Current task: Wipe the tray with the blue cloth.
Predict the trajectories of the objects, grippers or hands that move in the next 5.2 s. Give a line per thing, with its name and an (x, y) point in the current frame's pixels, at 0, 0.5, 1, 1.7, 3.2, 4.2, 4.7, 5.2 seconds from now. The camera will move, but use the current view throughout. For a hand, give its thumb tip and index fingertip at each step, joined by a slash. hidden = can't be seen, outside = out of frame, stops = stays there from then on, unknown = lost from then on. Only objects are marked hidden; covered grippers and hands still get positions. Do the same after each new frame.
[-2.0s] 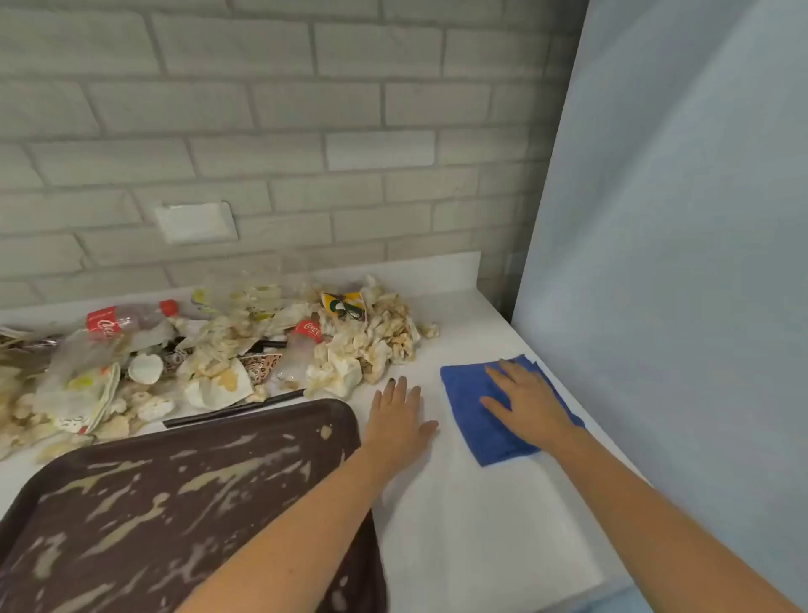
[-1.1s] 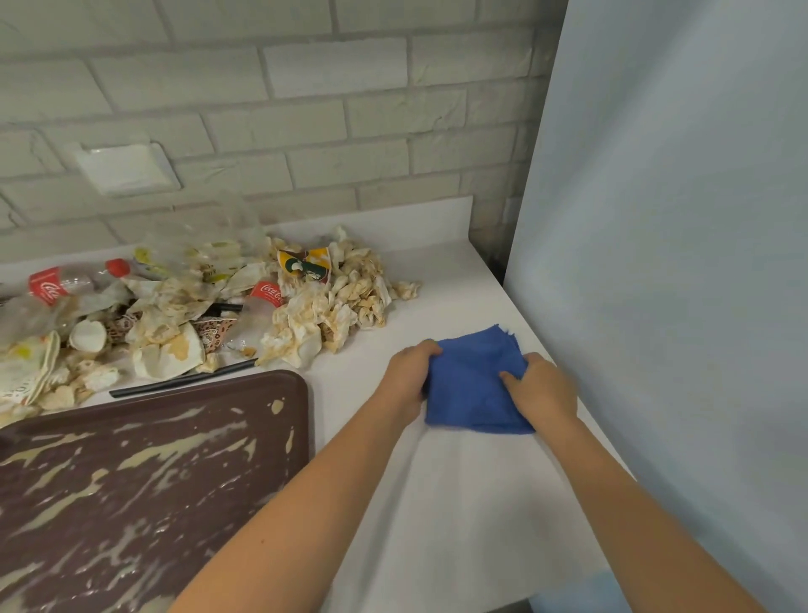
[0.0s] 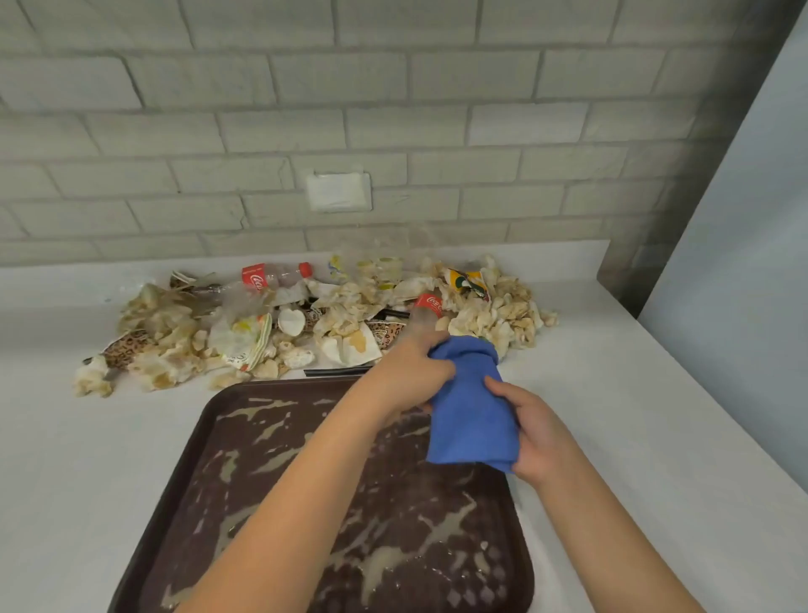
blue cloth: (471, 407) (386, 432) (432, 385) (430, 403) (227, 413) (214, 433) (188, 517) (279, 419)
brown plastic tray: (341, 506) (341, 506) (341, 506) (357, 506) (384, 495) (382, 491) stops
left hand: (451, 365)/(461, 330) (372, 409)/(366, 365) (334, 344)/(338, 331) (181, 426)/(194, 437) (187, 426)/(195, 441) (176, 425)/(194, 431) (182, 423)/(192, 427) (193, 422)/(197, 424)
right hand: (478, 380)/(457, 386) (401, 398)/(406, 362) (436, 382)/(439, 380) (401, 420)/(432, 382) (209, 435)/(223, 397) (205, 451)/(207, 426) (201, 537)/(177, 532) (276, 436)/(266, 415)

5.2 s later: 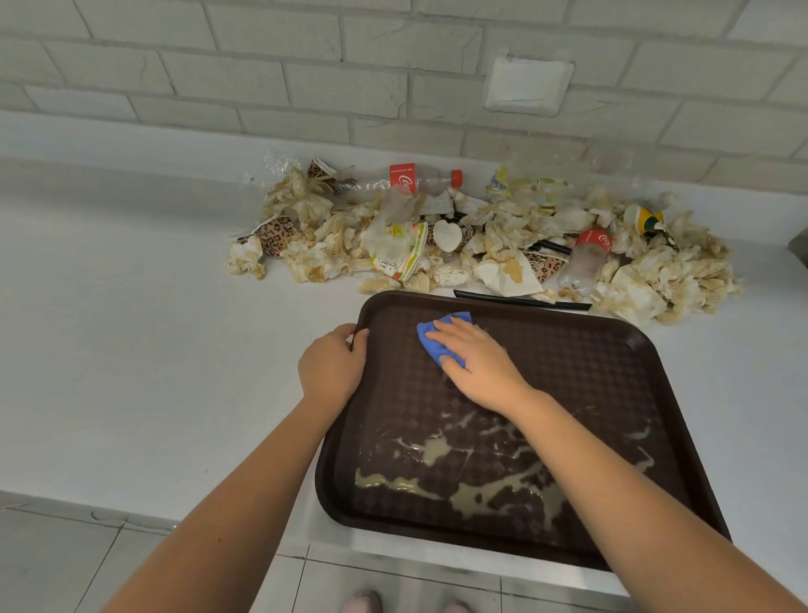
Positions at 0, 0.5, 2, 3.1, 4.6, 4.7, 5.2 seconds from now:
blue cloth: (442, 337) (428, 405) (531, 413) (622, 453) (662, 501) (643, 508) (524, 490)
left hand: (362, 324)/(356, 325) (360, 325)/(351, 343) (358, 327)/(351, 349) (352, 360)/(344, 384) stops
right hand: (441, 354)/(427, 331) (448, 420)/(415, 403) (543, 439)/(512, 415) (608, 471)/(611, 431) (631, 518)/(653, 470) (611, 523)/(640, 481) (519, 497)/(501, 481)

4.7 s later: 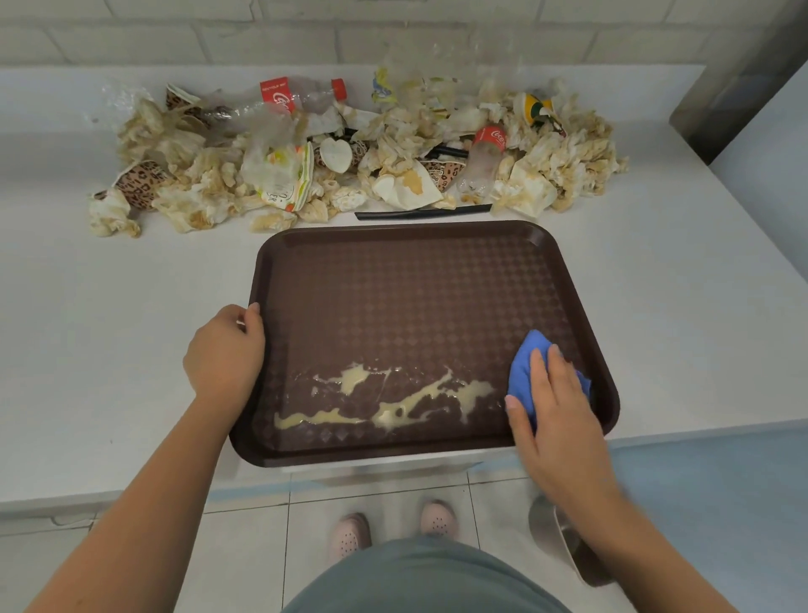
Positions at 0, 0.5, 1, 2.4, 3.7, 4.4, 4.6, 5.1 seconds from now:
blue cloth: (537, 373) (432, 382) (493, 376) (279, 401) (299, 322) (358, 428) (452, 391) (478, 307)
brown plastic tray: (417, 337) (417, 338) (421, 337) (438, 333) (438, 327) (432, 334) (427, 332) (426, 327)
right hand: (507, 391)/(537, 352) (423, 387)/(415, 381) (499, 374)/(508, 336) (291, 427)/(256, 391) (301, 328)/(287, 304) (382, 433)/(330, 418) (471, 412)/(434, 375) (479, 303)/(479, 276)

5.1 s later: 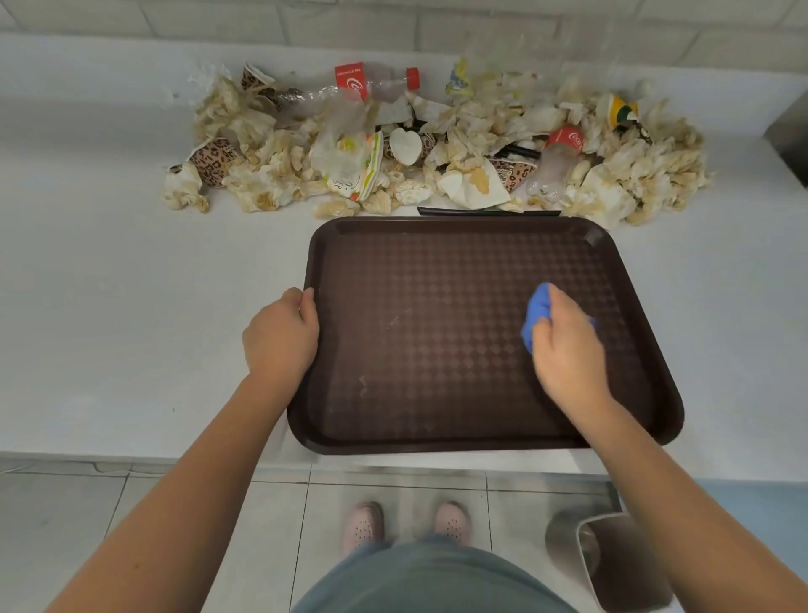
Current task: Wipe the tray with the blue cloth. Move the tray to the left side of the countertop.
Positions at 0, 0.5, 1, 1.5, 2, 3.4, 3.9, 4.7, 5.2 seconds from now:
blue cloth: (542, 319) (354, 341) (430, 258) (334, 286) (362, 410) outside outside outside (789, 290)
brown plastic tray: (477, 331) (480, 329) (485, 330) (484, 331) (481, 330) (447, 327) stops
left hand: (304, 286)/(301, 317) (296, 287)/(297, 316) (301, 287)/(301, 310) (295, 287)/(299, 315) (297, 287)/(297, 310) outside/(791, 320) outside outside/(796, 241) (632, 257)/(629, 258)
right hand: (544, 315)/(545, 286) (362, 342)/(346, 297) (426, 249)/(441, 218) (333, 293)/(319, 245) (373, 431)/(338, 394) outside outside outside (706, 302)/(689, 289)

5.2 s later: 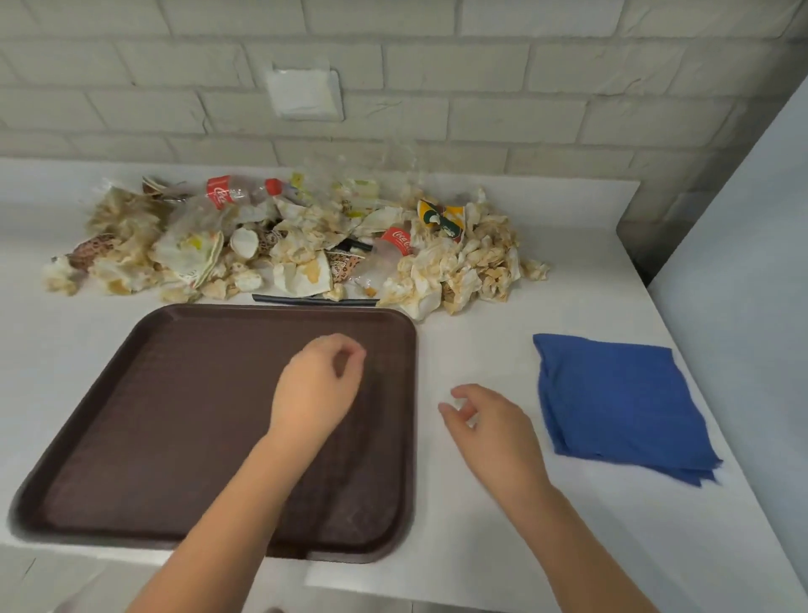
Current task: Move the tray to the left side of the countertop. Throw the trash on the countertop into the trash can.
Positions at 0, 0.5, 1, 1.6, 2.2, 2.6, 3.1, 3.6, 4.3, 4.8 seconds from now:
brown plastic tray: (234, 423) (266, 422) (174, 366) outside outside (26, 267) (25, 254) stops
brown patterned paper cup: (91, 250) (91, 250) (91, 250) (91, 250) (91, 250) (91, 250) (91, 250) (93, 250) (96, 249) (110, 253)
white paper cup with citrus print: (193, 254) (193, 254) (193, 254) (193, 254) (193, 254) (193, 254) (193, 254) (193, 254) (193, 259) (215, 247)
left hand: (358, 350)/(362, 351) (80, 420)/(64, 432) outside outside outside outside outside (10, 258)/(27, 242) (75, 245)/(80, 237) (93, 263)/(94, 245)
right hand: (445, 397)/(451, 382) (395, 413)/(412, 406) (270, 365)/(286, 335) (53, 282)/(73, 252) (4, 252)/(28, 245) (40, 252)/(60, 248) outside/(31, 222) (89, 290)/(123, 273) (175, 260)/(180, 278) (191, 244)/(208, 234)

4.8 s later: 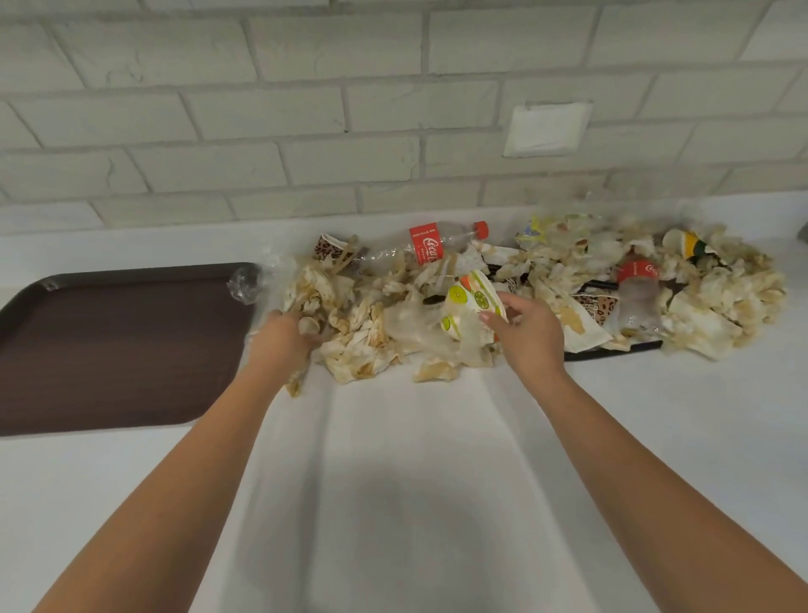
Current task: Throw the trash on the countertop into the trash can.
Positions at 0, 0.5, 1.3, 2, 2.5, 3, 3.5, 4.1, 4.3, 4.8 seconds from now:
brown patterned paper cup: (307, 326) (451, 290) outside hidden hidden hidden hidden hidden hidden hidden
white paper cup with citrus print: (472, 307) (624, 298) outside outside hidden hidden hidden hidden hidden hidden
white napkin with brown stain: (578, 325) (578, 325) (578, 325) (578, 325) (578, 325) (580, 326) (553, 331) (796, 380) outside outside
crumpled white napkin: (698, 326) (698, 326) (698, 326) (698, 326) (698, 326) (704, 327) (678, 327) outside outside outside
left hand: (312, 343)/(297, 320) (471, 288)/(458, 263) outside outside outside (640, 359)/(624, 351) (573, 331)/(541, 309) outside outside outside
right hand: (481, 309)/(487, 295) (655, 291)/(651, 289) outside outside outside (767, 353)/(771, 337) (723, 336)/(730, 310) outside outside outside

